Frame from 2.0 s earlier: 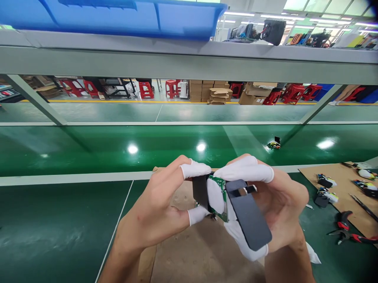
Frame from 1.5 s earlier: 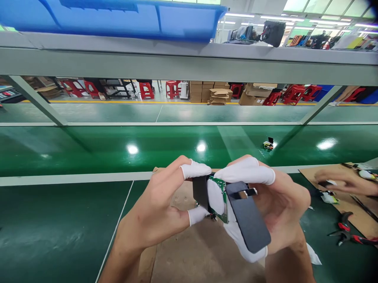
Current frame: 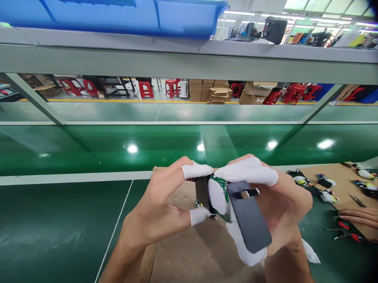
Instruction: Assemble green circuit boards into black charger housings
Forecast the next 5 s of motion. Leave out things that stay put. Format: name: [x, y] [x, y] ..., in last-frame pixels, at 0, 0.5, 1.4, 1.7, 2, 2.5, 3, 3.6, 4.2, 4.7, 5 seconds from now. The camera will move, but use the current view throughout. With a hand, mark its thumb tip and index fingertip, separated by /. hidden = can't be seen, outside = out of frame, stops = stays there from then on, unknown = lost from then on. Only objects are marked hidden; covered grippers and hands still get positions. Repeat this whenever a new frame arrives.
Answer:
black charger housing: [203, 193] [204, 192] [208, 191] [205, 193] [203, 192] [204, 193] [205, 192] [205, 193] [217, 196] [208, 167] [247, 228]
green circuit board with black plug cover: [221, 198] [225, 197] [238, 202] [226, 199] [222, 198] [221, 196] [221, 196] [220, 196] [218, 184] [209, 144] [200, 176]
left hand: [211, 201]/[219, 172] [212, 201]/[220, 172] [212, 205]/[218, 170] [211, 204]/[222, 174] [217, 207]/[219, 175] [218, 208]/[221, 173] [211, 206]/[216, 173] [214, 205]/[219, 173] [223, 221]/[212, 168] [192, 154]/[207, 161] [218, 214]/[240, 205]
right hand: [236, 239]/[235, 173] [235, 248]/[237, 177] [236, 255]/[253, 172] [221, 235]/[241, 173] [220, 227]/[236, 171] [222, 214]/[232, 172] [220, 216]/[231, 171] [221, 217]/[230, 171] [223, 227]/[227, 161] [221, 184]/[221, 148] [277, 242]/[248, 190]

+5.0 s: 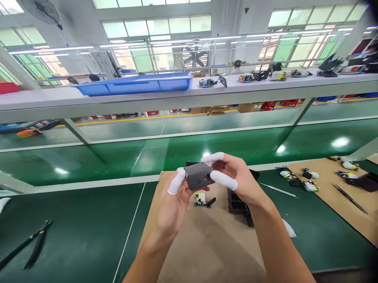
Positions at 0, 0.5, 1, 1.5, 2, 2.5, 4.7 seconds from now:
black charger housing: [199, 176] outside [171, 242] [172, 235] [187, 240] [195, 237] [190, 245]
green circuit board with black plug cover: [188, 165] [181, 198] [174, 232] [175, 226] [187, 234] hidden hidden
left hand: [185, 168]/[199, 169] outside [175, 245]/[171, 243] [175, 236]/[173, 232] [192, 246]/[183, 233] [159, 255]/[156, 247] [136, 279]/[145, 263]
right hand: [207, 177]/[204, 163] outside [209, 246]/[212, 249] [211, 237]/[214, 244] [201, 250]/[201, 241] [197, 251]/[190, 243] [196, 255]/[187, 249]

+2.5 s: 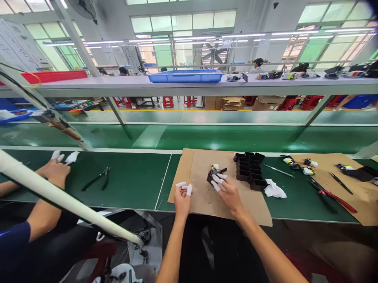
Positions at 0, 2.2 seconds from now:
left hand: [189, 185]/[184, 184] [179, 187]/[180, 188]

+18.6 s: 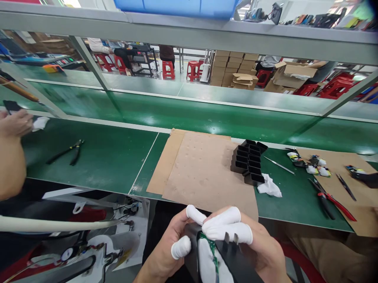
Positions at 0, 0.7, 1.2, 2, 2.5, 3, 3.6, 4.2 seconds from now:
green circuit board with black plug cover: [213, 259] [209, 253] [205, 227] [205, 199] hidden hidden [200, 177] [200, 160]
black charger housing: [192, 252] [196, 253] [204, 235] [200, 222] [199, 218] [198, 215] [204, 184] [192, 168]
left hand: [185, 245]/[203, 224] [190, 233]/[209, 216] [193, 213]/[207, 221] [194, 226]/[186, 208] [196, 219]/[187, 208] [196, 219]/[188, 212] [202, 189]/[189, 177] [200, 172]/[195, 160]
right hand: [222, 269]/[209, 238] outside/[199, 222] [201, 248]/[210, 206] [216, 234]/[216, 207] [209, 218]/[209, 197] [201, 205]/[202, 193] [208, 179]/[206, 171] [210, 167]/[201, 164]

